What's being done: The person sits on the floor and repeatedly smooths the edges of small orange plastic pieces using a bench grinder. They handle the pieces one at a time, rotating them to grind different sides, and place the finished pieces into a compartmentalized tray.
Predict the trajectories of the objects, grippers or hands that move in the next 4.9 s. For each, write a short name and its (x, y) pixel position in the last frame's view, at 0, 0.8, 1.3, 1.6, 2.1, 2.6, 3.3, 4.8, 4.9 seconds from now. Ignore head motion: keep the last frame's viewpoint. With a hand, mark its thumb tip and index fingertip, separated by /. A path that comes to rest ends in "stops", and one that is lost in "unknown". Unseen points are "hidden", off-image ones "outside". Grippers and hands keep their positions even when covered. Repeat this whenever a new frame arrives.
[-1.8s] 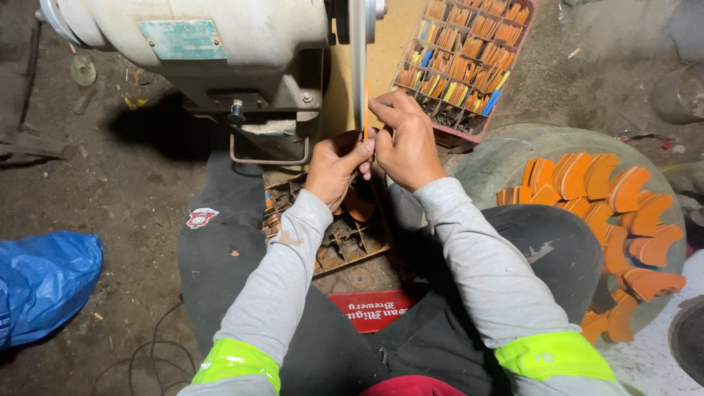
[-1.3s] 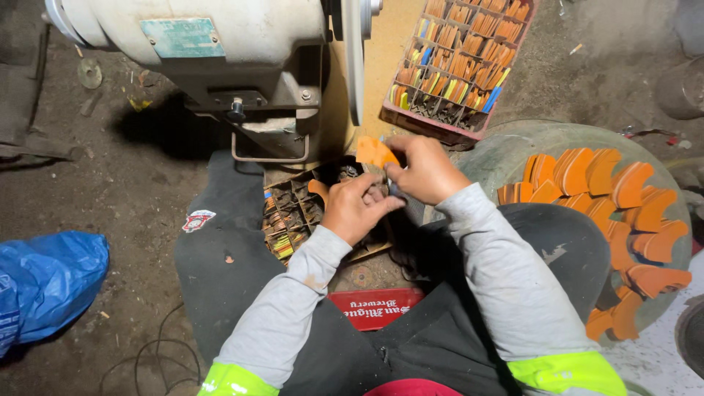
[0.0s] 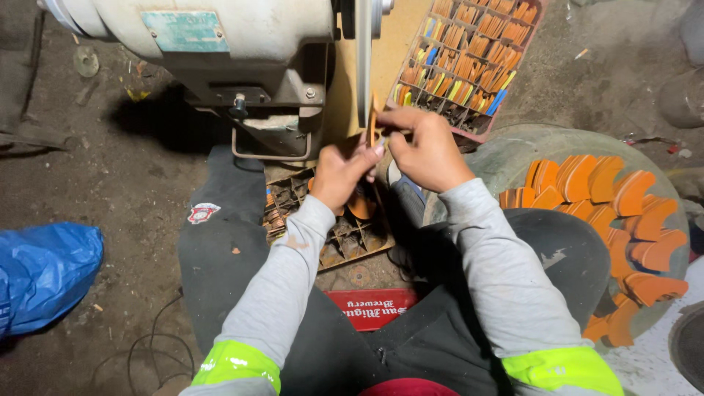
curved orange plastic piece: (373, 123) (367, 124) (358, 153) (365, 151) (388, 137) (369, 122) (350, 162) (319, 180) (316, 178)
left hand: (379, 154)/(378, 150) (372, 142)/(372, 149) (353, 177)/(336, 148) (370, 178)/(356, 156) (382, 176)/(363, 161) (373, 157)/(379, 147) (340, 176)/(347, 179) (317, 173)/(300, 168) (318, 174)/(299, 167)
right hand: (399, 138)/(383, 122) (393, 129)/(375, 108) (405, 159)/(386, 158) (399, 148)/(380, 147) (398, 148)/(404, 140) (380, 130)/(372, 103) (378, 169)/(377, 161) (355, 216)/(360, 190) (357, 217)/(360, 189)

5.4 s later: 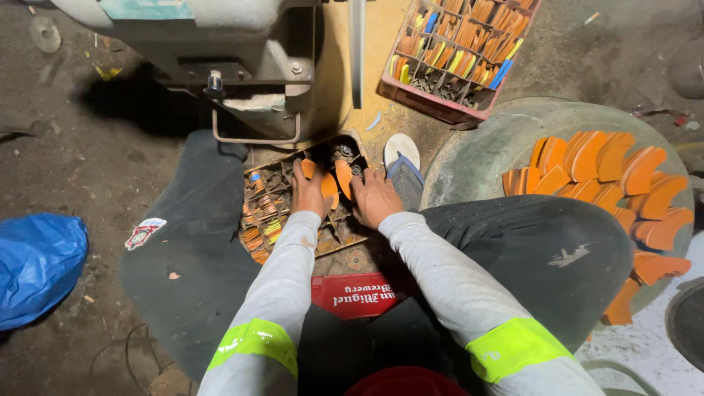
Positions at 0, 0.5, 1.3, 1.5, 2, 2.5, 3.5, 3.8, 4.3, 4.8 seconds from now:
curved orange plastic piece: (343, 176) (343, 176) (352, 173) (353, 140) (368, 120) (360, 124) (363, 129) (363, 110) (369, 130) (368, 143)
left hand: (334, 201)/(324, 159) (329, 196)/(325, 163) (318, 175)/(300, 157) (351, 203)/(335, 166) (373, 162)/(373, 134) (374, 164)/(368, 137) (373, 168)/(368, 137) (369, 142)/(370, 127) (378, 173)/(372, 141) (375, 179)/(362, 152)
right hand: (358, 209)/(358, 184) (357, 210)/(358, 184) (350, 191)/(362, 173) (356, 170)/(360, 135) (382, 150)/(379, 106) (394, 150)/(369, 116) (396, 146)/(377, 115) (391, 126)/(370, 89) (402, 144)/(381, 114) (379, 176)/(380, 133)

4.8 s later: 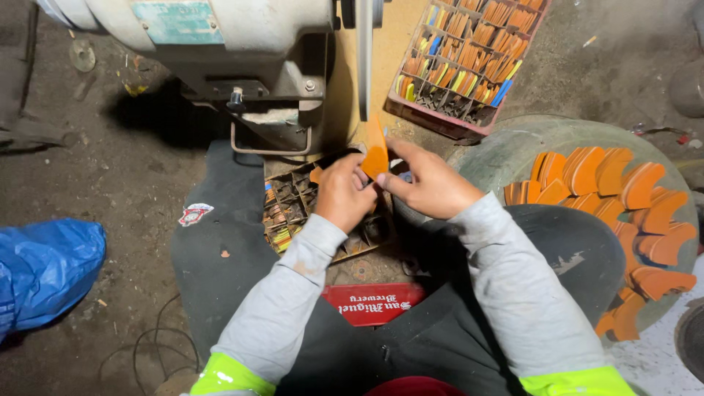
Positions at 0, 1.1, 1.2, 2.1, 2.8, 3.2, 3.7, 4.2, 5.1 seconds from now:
curved orange plastic piece: (375, 148) (370, 111) (374, 130) (373, 127) (371, 137) (366, 126) (365, 122) (362, 157) (310, 171)
left hand: (382, 183)/(370, 157) (374, 145)/(379, 145) (376, 154)/(377, 150) (377, 151)/(374, 156) (370, 167)/(364, 158) (372, 152)/(374, 152) (370, 137)/(371, 142) (348, 174)/(338, 157) (319, 167)/(314, 167)
right hand: (386, 178)/(386, 139) (399, 130)/(377, 105) (401, 147)/(381, 130) (401, 145)/(381, 128) (404, 154)/(386, 149) (392, 135)/(372, 114) (393, 125)/(371, 105) (399, 154)/(388, 149) (360, 199)/(362, 191)

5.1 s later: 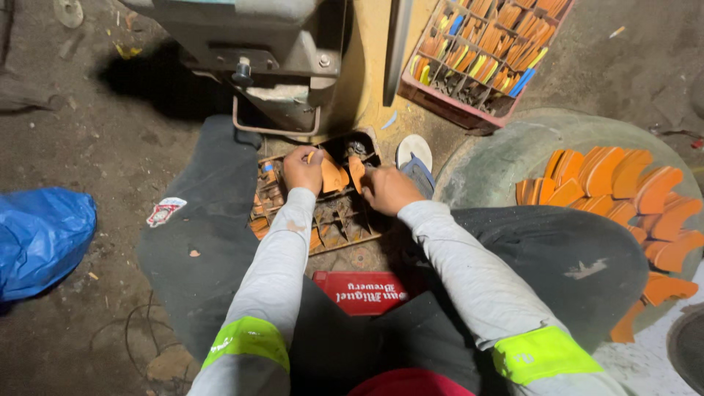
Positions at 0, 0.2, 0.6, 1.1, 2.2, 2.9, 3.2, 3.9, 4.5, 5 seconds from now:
curved orange plastic piece: (356, 173) (356, 173) (356, 173) (354, 169) (394, 104) (394, 113) (404, 127) (396, 139) (396, 113) (399, 96)
left hand: (321, 153)/(316, 154) (317, 151)/(312, 148) (318, 155)/(312, 151) (324, 146)/(320, 147) (385, 143)/(389, 128) (387, 148)/(392, 131) (391, 160)/(388, 133) (385, 169)/(384, 146) (388, 152)/(391, 138) (387, 136)/(391, 130)
right hand: (365, 190)/(368, 182) (366, 194)/(378, 175) (359, 208)/(366, 179) (364, 175)/(371, 164) (415, 118)/(398, 90) (416, 120)/(399, 91) (426, 130)/(409, 110) (421, 152)/(401, 134) (420, 133)/(398, 98) (417, 122)/(400, 84)

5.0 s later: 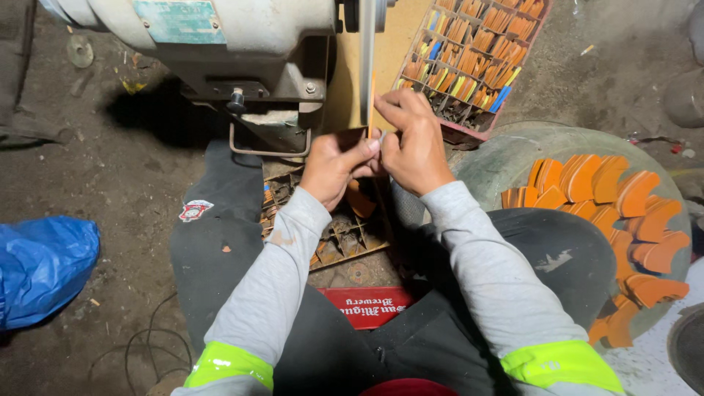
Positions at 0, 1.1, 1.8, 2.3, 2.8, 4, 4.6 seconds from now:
curved orange plastic piece: (372, 110) (371, 104) (368, 118) (365, 156) (373, 133) (358, 180) (342, 172)
left hand: (371, 148)/(375, 142) (371, 137)/(376, 141) (368, 145)/(374, 143) (371, 185)/(349, 163) (375, 165)/(379, 155) (350, 183)/(356, 181) (343, 181)/(335, 179)
right hand: (395, 133)/(378, 101) (398, 121)/(376, 94) (394, 126)/(376, 107) (397, 166)/(383, 159) (392, 140)/(384, 131) (368, 162)/(367, 170) (367, 175)/(369, 166)

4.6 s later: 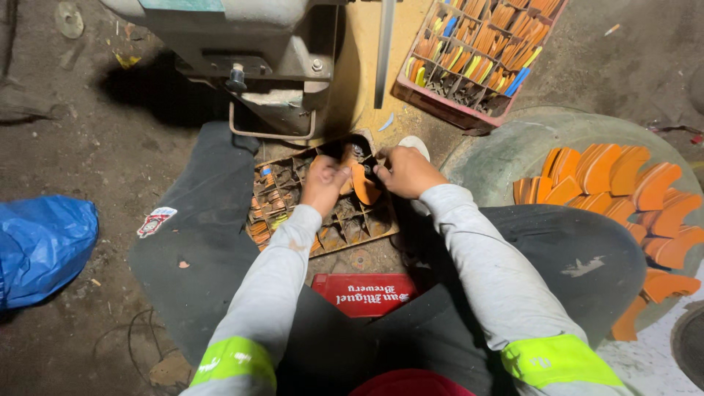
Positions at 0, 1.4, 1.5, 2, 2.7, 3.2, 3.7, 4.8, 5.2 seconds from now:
curved orange plastic piece: (348, 163) (369, 151) (371, 155) (349, 171) (322, 165) hidden hidden hidden hidden
curved orange plastic piece: (363, 185) (363, 185) (363, 185) (363, 185) (363, 185) (359, 183) (380, 175) (391, 103) (384, 132)
left hand: (349, 173)/(340, 169) (372, 179)/(356, 142) (382, 190)/(359, 147) (351, 171)/(344, 167) (338, 172)/(322, 173) (341, 161)/(329, 168) (383, 185)/(383, 160) (392, 136)/(400, 121) (386, 161)/(383, 130)
right hand: (375, 168)/(377, 158) (400, 137)/(397, 142) (398, 136)/(398, 145) (398, 142)/(400, 135) (367, 208)/(372, 185) (362, 201)/(372, 186) (383, 194)/(385, 184) (408, 119)/(392, 86) (412, 144)/(393, 120)

